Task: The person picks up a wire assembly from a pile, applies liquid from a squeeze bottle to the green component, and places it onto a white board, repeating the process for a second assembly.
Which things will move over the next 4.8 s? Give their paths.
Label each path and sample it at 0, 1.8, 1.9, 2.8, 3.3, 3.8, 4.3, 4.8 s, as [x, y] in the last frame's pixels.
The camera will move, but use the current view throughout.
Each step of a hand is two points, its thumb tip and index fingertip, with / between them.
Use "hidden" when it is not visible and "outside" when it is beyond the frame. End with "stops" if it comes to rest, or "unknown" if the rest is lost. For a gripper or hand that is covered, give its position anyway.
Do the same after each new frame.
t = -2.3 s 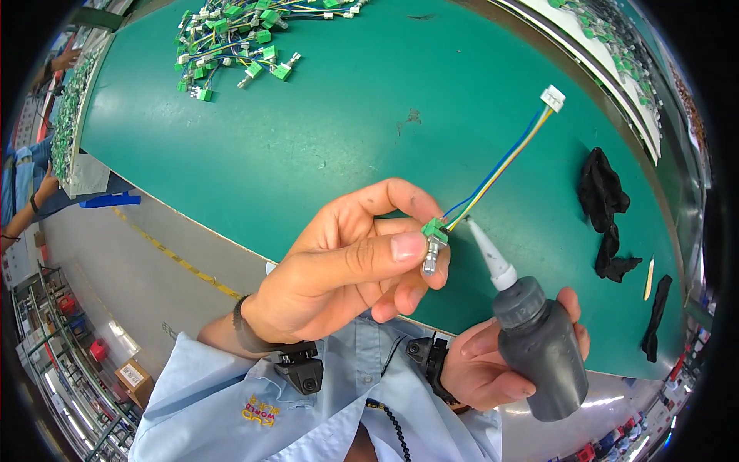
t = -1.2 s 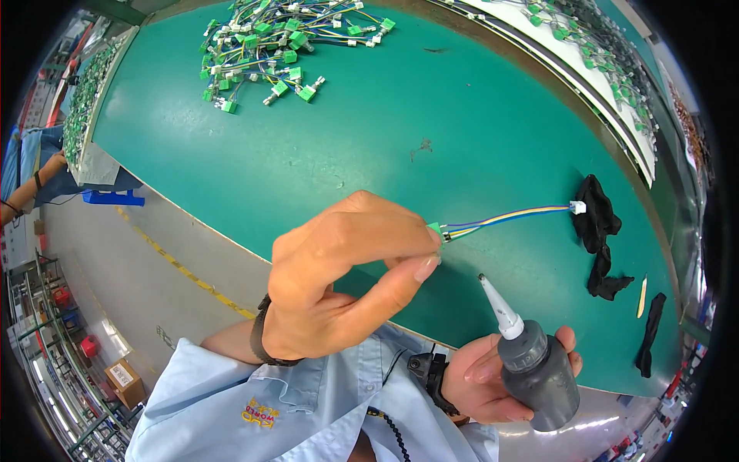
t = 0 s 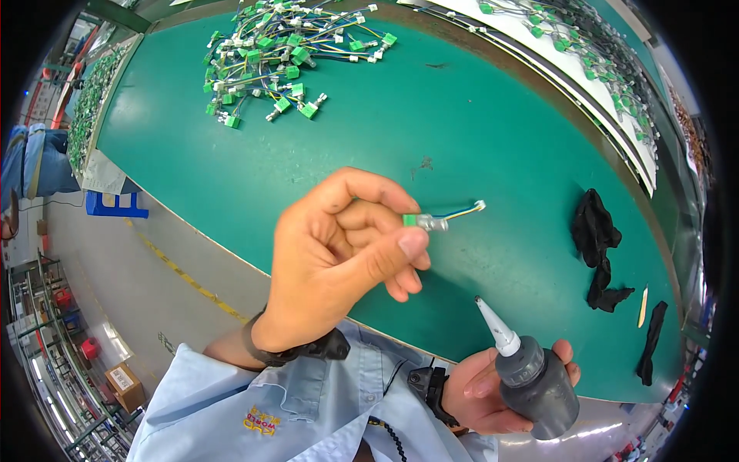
green potentiometer wire assembly: [443, 218] [497, 245] [497, 245] [494, 243] [498, 248] [504, 249] stops
left hand: [417, 239]/[409, 208] [432, 256]/[424, 238] [432, 257]/[424, 238] [429, 254]/[423, 238] [434, 256]/[428, 243] [432, 253]/[438, 240] stops

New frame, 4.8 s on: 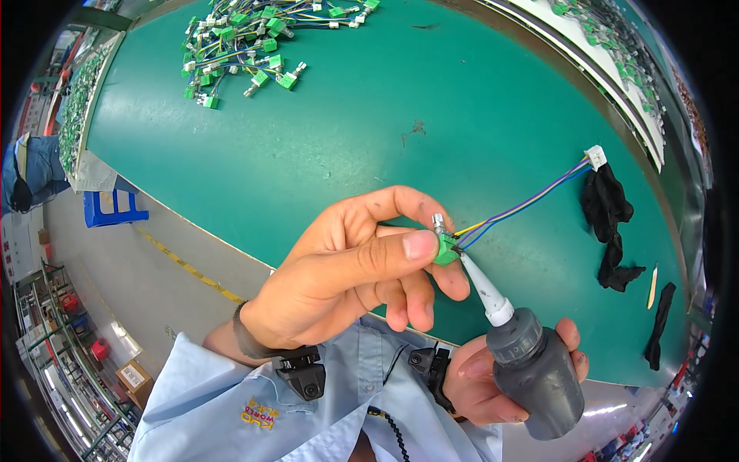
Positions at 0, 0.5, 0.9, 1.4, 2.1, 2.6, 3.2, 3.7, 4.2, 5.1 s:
dark squeeze bottle with white nozzle: hidden [532, 364] [543, 359] [541, 361] [543, 365] [543, 364] [544, 364] [546, 363] [547, 358] [535, 352]
green potentiometer wire assembly: [508, 214] [508, 214] [501, 185] [498, 179] [506, 192] [499, 215] [460, 179] [437, 178] [437, 172] outside
left hand: [422, 225]/[437, 215] [421, 227]/[439, 218] [411, 221]/[447, 223] [416, 223]/[444, 233] [412, 227]/[445, 222] [413, 224]/[419, 207] [392, 218]/[386, 200] [372, 208]/[380, 185] [382, 220]/[383, 168] outside

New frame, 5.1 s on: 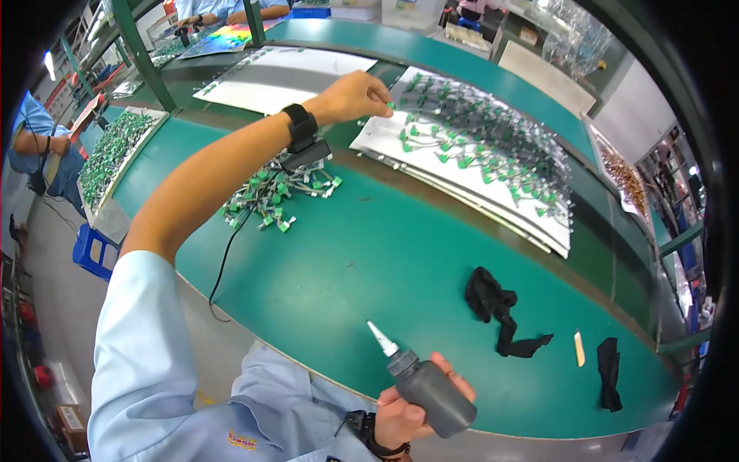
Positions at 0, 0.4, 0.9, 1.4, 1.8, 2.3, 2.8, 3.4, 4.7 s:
green potentiometer wire assembly: hidden hidden hidden [233, 150] [225, 133] [309, 229] [367, 279] [386, 303] hidden
left hand: [389, 113]/[385, 104] [392, 120]/[388, 111] [313, 83]/[307, 92] [227, 154]/[231, 146] [214, 140]/[215, 128] [283, 240]/[292, 230] [343, 302]/[358, 303] [353, 320]/[353, 313] unknown
right hand: [424, 406]/[461, 369] [424, 406]/[446, 366] [427, 401]/[462, 366] [421, 400]/[459, 364] [417, 397]/[457, 361] [418, 379]/[461, 375] unknown

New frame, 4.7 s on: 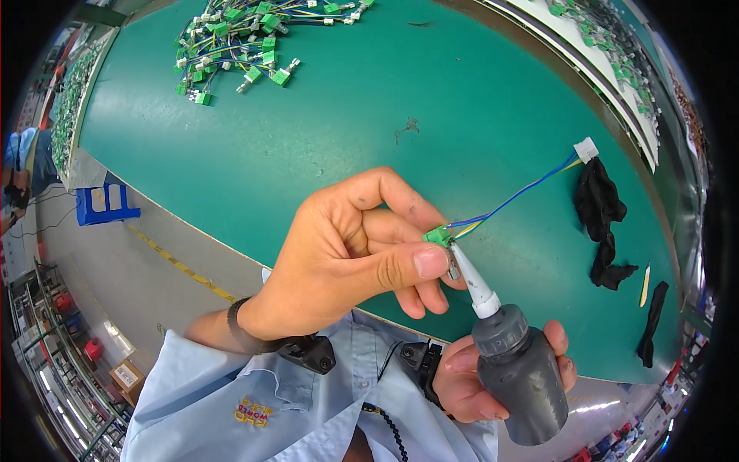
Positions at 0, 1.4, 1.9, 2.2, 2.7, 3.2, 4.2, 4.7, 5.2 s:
dark squeeze bottle with white nozzle: hidden hidden hidden hidden hidden hidden [540, 360] [533, 363] [520, 372]
green potentiometer wire assembly: hidden [493, 199] [493, 198] [493, 197] [491, 196] [488, 186] [422, 140] [440, 195] [476, 184]

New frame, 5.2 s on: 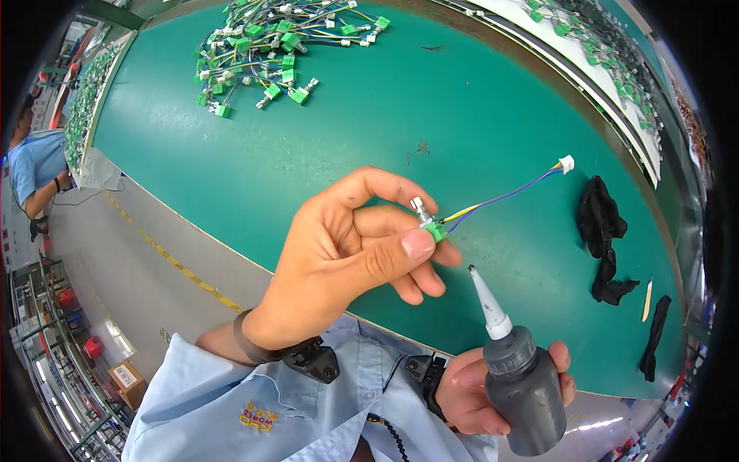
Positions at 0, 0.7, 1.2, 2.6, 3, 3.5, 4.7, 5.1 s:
green potentiometer wire assembly: [483, 204] [499, 220] hidden [505, 227] [506, 229] [506, 232] [511, 233] [513, 237]
left hand: [423, 225]/[422, 198] [436, 247]/[430, 218] unknown
right hand: [513, 431]/[573, 373] [496, 438]/[571, 370] [485, 432]/[569, 379] [498, 427]/[573, 373] [507, 427]/[577, 370] [509, 424]/[573, 364] [534, 427]/[581, 371] [542, 429]/[585, 370]

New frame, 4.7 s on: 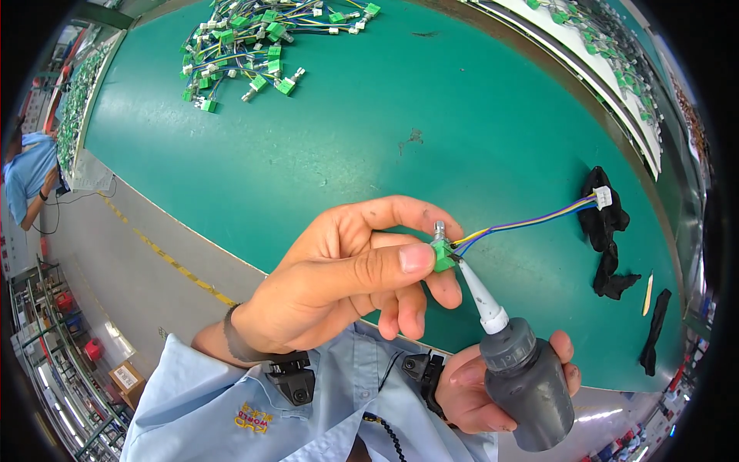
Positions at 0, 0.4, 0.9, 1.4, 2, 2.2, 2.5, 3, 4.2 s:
dark squeeze bottle with white nozzle: [524, 377] [523, 374] [537, 379] [536, 379] [536, 381] [536, 381] stops
green potentiometer wire assembly: [510, 226] [513, 230] [512, 214] [495, 190] [498, 198] [499, 201] [498, 244] [481, 223] [425, 204]
left hand: [420, 244]/[446, 224] [419, 245]/[450, 227] [417, 235]/[453, 223] [407, 236]/[458, 237] unknown

